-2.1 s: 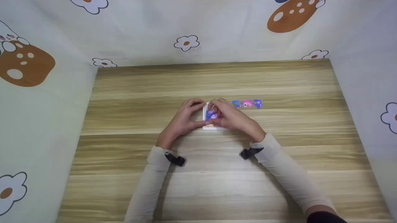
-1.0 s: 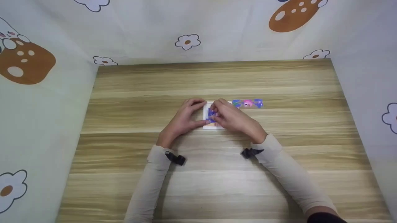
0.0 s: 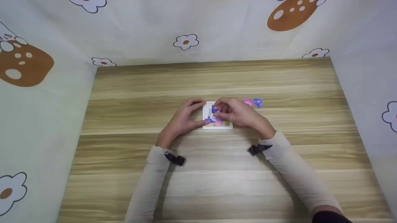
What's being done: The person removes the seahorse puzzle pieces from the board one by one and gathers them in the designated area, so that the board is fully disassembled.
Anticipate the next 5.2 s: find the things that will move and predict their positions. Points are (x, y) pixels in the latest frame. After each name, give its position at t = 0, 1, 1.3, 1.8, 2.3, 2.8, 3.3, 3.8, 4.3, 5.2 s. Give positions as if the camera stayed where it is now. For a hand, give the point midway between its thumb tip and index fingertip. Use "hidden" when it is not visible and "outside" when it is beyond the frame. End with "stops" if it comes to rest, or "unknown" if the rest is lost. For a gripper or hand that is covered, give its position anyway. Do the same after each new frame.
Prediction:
blue puzzle piece with white fin: (215, 110) (232, 111) (235, 112) (239, 113) (238, 113) (238, 113) (237, 113) hidden hidden hidden
right hand: (213, 114) (230, 115) (232, 116) (235, 116) (238, 116) (238, 116) (236, 116) (225, 115) (217, 118) (212, 115)

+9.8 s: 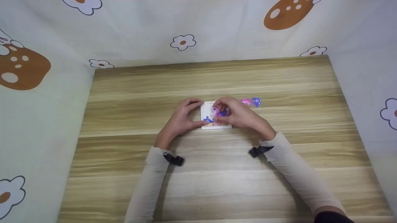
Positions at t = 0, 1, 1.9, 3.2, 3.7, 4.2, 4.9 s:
pink seahorse body puzzle piece: (217, 112) (235, 109) (247, 111) (247, 112) (247, 111) hidden hidden
right hand: (212, 116) (229, 112) (242, 115) (242, 114) (240, 113) (226, 116) (219, 117)

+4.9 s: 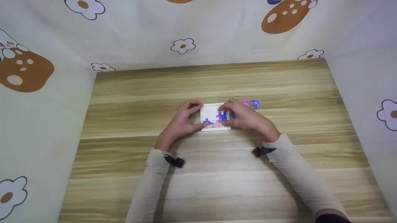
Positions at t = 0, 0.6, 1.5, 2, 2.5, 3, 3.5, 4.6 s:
dark blue puzzle piece: (223, 116) (222, 117) (223, 116) (223, 117) (223, 115) (223, 117) (224, 116) (228, 110)
right hand: (218, 119) (218, 121) (218, 121) (218, 120) (217, 119) (217, 121) (217, 121) (224, 113)

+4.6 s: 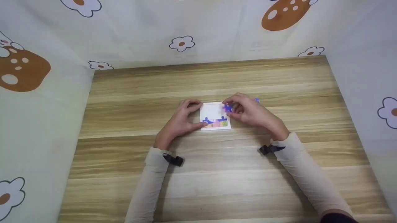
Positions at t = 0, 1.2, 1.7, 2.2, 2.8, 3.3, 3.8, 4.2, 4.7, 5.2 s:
dark blue puzzle piece: (228, 108) (247, 108) (256, 108) stops
right hand: (224, 112) (244, 111) (254, 112) (253, 114) (254, 114) (255, 113) (248, 112) (232, 116) (213, 122) (206, 125)

